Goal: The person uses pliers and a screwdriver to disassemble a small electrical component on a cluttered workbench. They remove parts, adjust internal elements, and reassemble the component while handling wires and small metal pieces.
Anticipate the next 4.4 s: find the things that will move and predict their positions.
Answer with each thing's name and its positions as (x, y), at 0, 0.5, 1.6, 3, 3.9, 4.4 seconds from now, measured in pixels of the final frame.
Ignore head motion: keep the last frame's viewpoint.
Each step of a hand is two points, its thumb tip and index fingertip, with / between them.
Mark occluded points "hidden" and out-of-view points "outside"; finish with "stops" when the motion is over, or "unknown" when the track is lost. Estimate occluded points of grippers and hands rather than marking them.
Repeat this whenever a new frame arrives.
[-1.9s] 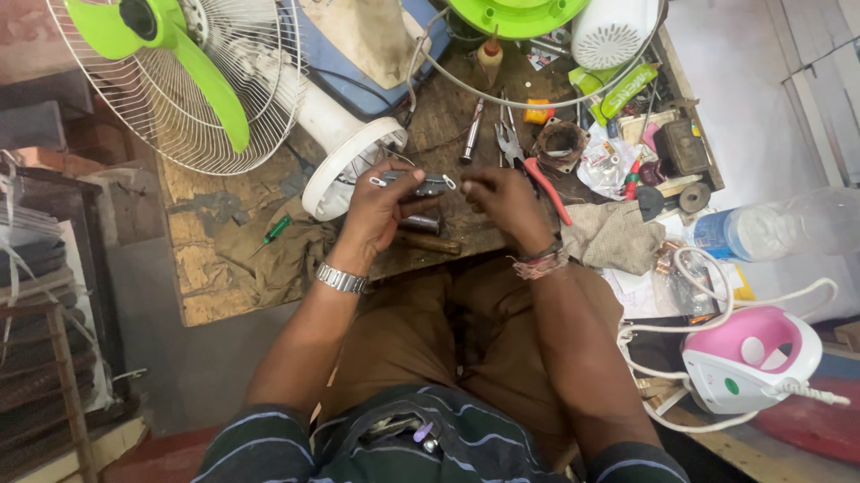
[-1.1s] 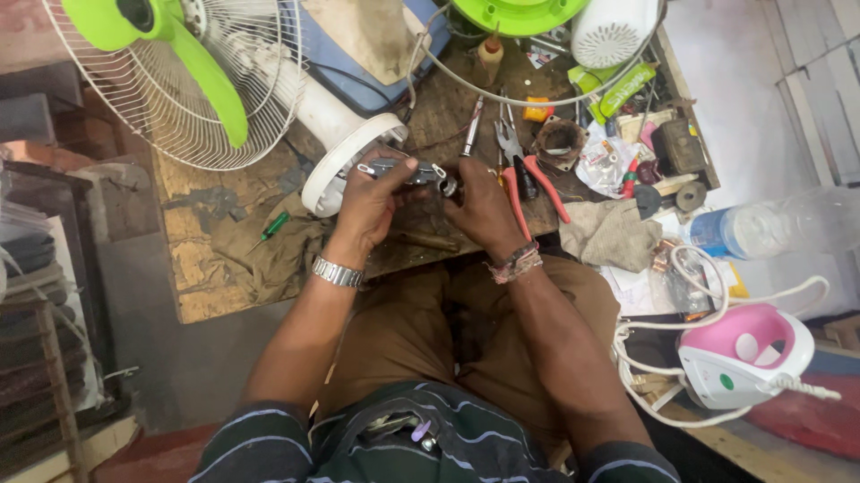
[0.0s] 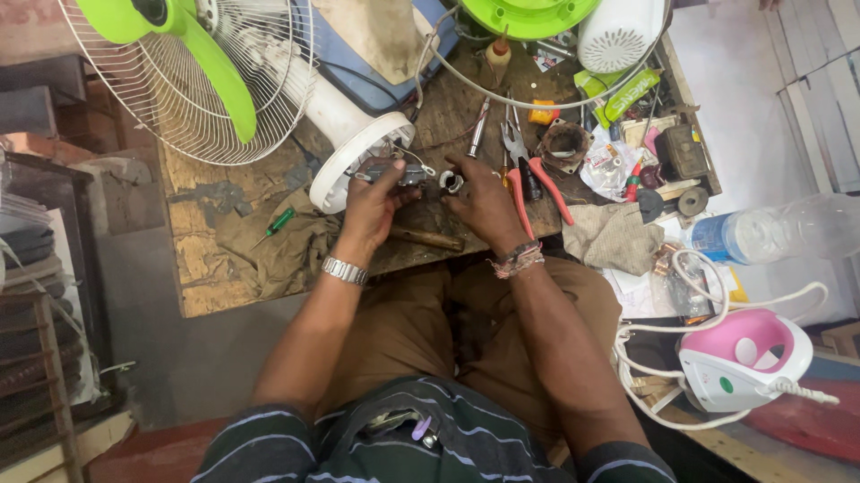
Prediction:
black push-button switch block with white buttons: (395, 172) (401, 195) (419, 194) (421, 181) (439, 172) (445, 120)
steel socket tube: (453, 182) (458, 176) (453, 200) stops
red-handled pliers: (523, 162) (523, 162) (523, 162) (523, 161) (519, 190) (512, 195)
small metal mounting lug: (429, 170) (434, 199) hidden (454, 177) hidden hidden
left hand: (401, 160)/(399, 159) (413, 181)/(404, 175) (426, 181)/(417, 178) (423, 180)/(418, 170) (444, 109)/(441, 130) (461, 37)/(456, 69)
right hand: (447, 200)/(451, 157) (456, 172)/(473, 142) (454, 201)/(455, 177) (523, 197)/(546, 172) (521, 231)/(539, 182) (514, 235)/(526, 191)

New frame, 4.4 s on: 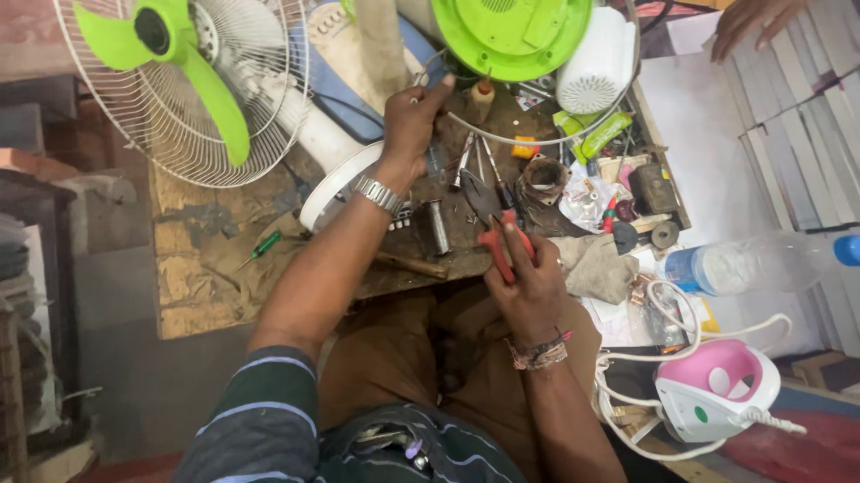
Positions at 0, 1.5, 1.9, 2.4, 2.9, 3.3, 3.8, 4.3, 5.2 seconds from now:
black push-button switch block with white buttons: (433, 153) (441, 148) (441, 150) (454, 176) (456, 193) (457, 237) (421, 258) (419, 256) (419, 243)
red-handled pliers: (494, 225) (472, 224) (472, 225) (507, 205) (518, 195) (518, 213) (460, 227) (451, 228) (468, 226)
left hand: (449, 79)/(443, 107) (465, 73)/(457, 100) (465, 78)/(456, 105) (473, 104)/(469, 127) (482, 192)/(481, 184) (465, 253)/(471, 214) (432, 270)/(429, 240) (423, 269)/(424, 243) (422, 249)/(423, 229)
right hand: (497, 263)/(508, 222) (472, 277)/(467, 250) (473, 277)/(467, 252) (478, 242)/(480, 229) (485, 230)/(494, 218) (490, 236)/(498, 225) (456, 267)/(462, 247) (454, 270)/(456, 246) (472, 263)/(484, 228)

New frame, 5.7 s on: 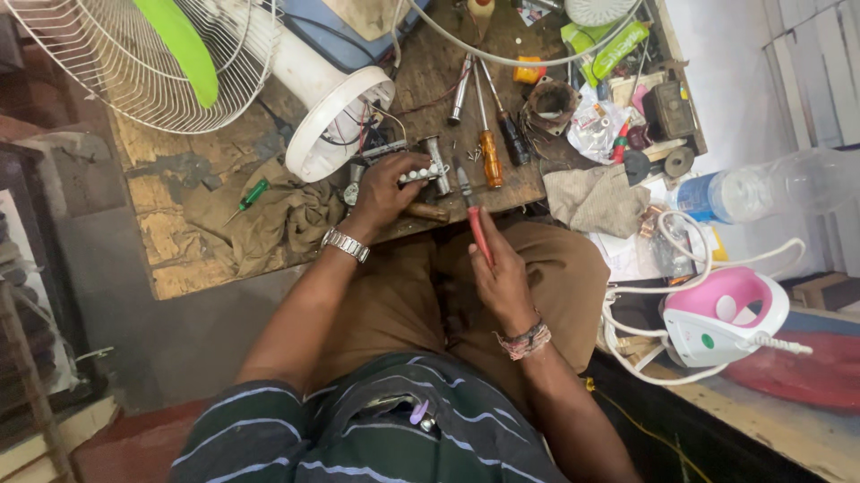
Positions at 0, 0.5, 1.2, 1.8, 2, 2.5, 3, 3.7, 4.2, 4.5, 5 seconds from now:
black push-button switch block with white buttons: (422, 174) (419, 173) (419, 173) (418, 173) (418, 172) (415, 170) (406, 161) (423, 145) (401, 135) (390, 152) (396, 163)
red-handled pliers: (473, 211) (473, 211) (469, 213) (471, 213) (471, 212) (482, 199) (616, 190) (625, 192) stops
small metal mounting lug: hidden hidden hidden hidden hidden hidden hidden (474, 150) (470, 168) (471, 168) (460, 149)
left hand: (422, 183)/(426, 165) (419, 182)/(424, 162) (418, 182)/(426, 162) (420, 183)/(425, 162) (420, 181)/(426, 159) (426, 178)/(429, 153) (426, 166)/(418, 143) (438, 157)/(426, 124) (409, 142)/(397, 115) (403, 162)/(390, 130) (412, 165)/(402, 142)
right hand: (472, 247)/(483, 208) (474, 254)/(476, 222) (475, 257)/(475, 224) (475, 256)/(475, 221) (474, 257)/(474, 224) (474, 240)/(488, 212) (597, 234)/(614, 199) (488, 145)/(490, 123) (478, 151)/(475, 137) (480, 159)/(477, 153) (468, 146)/(474, 140)

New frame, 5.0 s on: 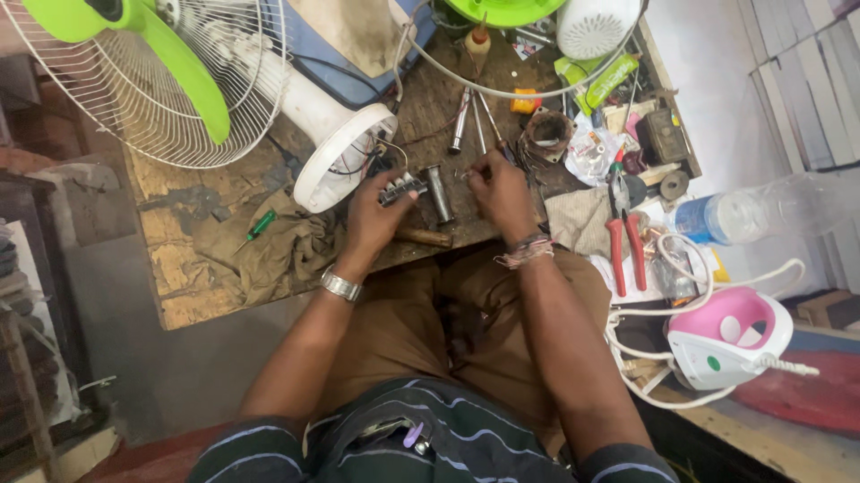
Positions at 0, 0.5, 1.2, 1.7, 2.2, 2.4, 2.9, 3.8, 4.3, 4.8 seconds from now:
black push-button switch block with white buttons: (399, 190) (413, 196) (425, 179) (416, 150) (421, 167) (429, 169) (430, 171) (419, 181) (423, 161) (424, 166)
left hand: (415, 193)/(405, 171) (423, 197)/(421, 183) (425, 168)/(425, 168) (406, 154)/(409, 131) (414, 160)/(426, 139) (424, 170)/(436, 151) (430, 174)/(439, 157) (420, 149)/(435, 172) (426, 165)/(432, 144) (424, 193)/(435, 172)
right hand: (468, 173)/(474, 168) (472, 166)/(465, 153) (468, 170)/(464, 159) (470, 164)/(471, 151) (469, 165)/(478, 149) (468, 166)/(478, 148) (463, 172)/(480, 161) (457, 188)/(451, 176) (460, 176)/(454, 162) (460, 176)/(456, 160)

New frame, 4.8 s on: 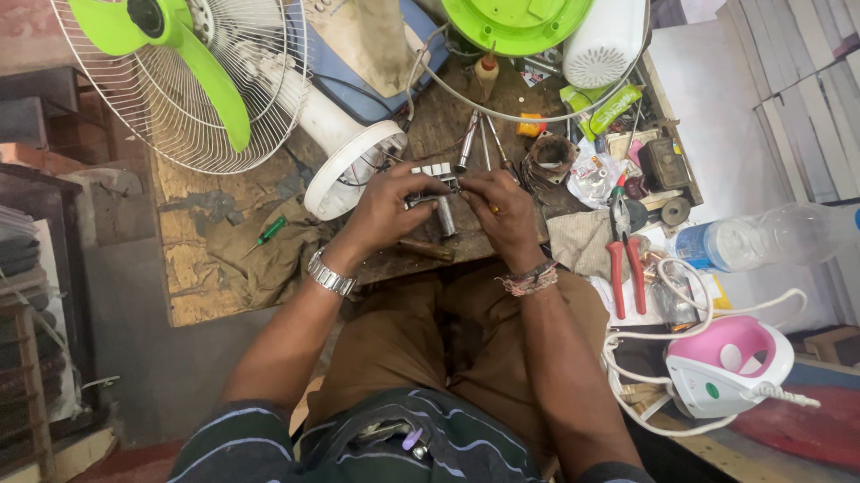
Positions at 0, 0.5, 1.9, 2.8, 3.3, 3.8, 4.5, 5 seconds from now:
black push-button switch block with white buttons: (431, 182) (434, 184) (520, 135) (494, 151) (492, 149) (496, 147) (489, 150) (450, 173)
steel socket tube: (445, 215) (445, 215) (443, 196) (431, 182) (438, 186) (451, 188) (437, 187) (450, 207)
left hand: (430, 208)/(441, 189) (433, 209)/(443, 189) (459, 206)/(427, 178) (434, 195)/(431, 163) (449, 202)/(439, 161) (442, 199)/(439, 177) (451, 230)/(448, 210) (454, 227)/(434, 220)
right hand: (466, 194)/(462, 178) (468, 196)/(465, 182) (539, 162)/(539, 153) (515, 169)/(515, 160) (515, 169)/(514, 160) (518, 162)/(518, 151) (512, 167)/(513, 157) (473, 180)/(470, 173)

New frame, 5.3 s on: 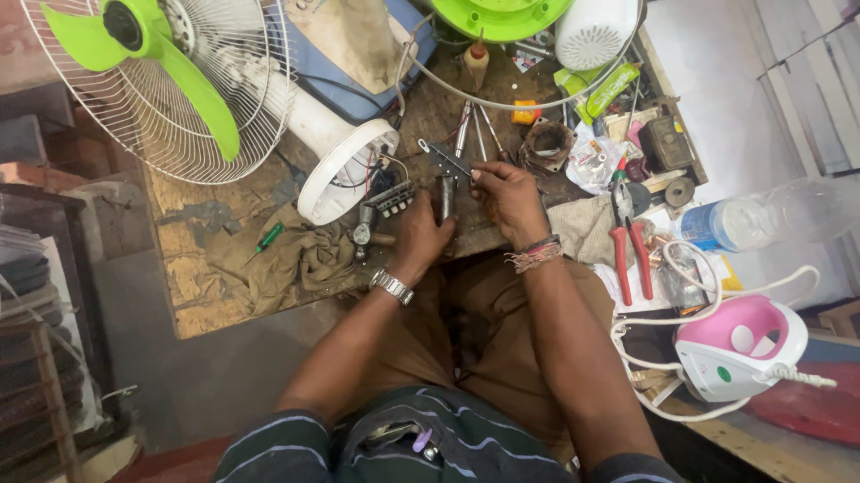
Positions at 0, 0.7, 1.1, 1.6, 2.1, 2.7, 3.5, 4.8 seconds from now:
black push-button switch block with white buttons: (449, 160) (468, 142) (467, 142) (455, 144) (436, 160) (435, 171) (441, 154) (437, 179)
steel socket tube: (446, 199) (442, 194) (437, 175) (442, 171) (439, 185) (439, 191) (445, 189) (436, 211)
left hand: (456, 214)/(434, 199) (440, 212)/(424, 191) (445, 183)/(440, 158) (455, 180)/(447, 147) (457, 186)/(441, 161) (457, 189)/(447, 156) (445, 158)/(438, 138) (432, 194)/(437, 184)
right hand: (472, 167)/(466, 160) (491, 161)/(483, 157) (491, 161)/(484, 154) (479, 158)/(473, 149) (461, 169)/(455, 161) (463, 172)/(457, 167) (452, 176)/(451, 170) (462, 186)/(458, 180)

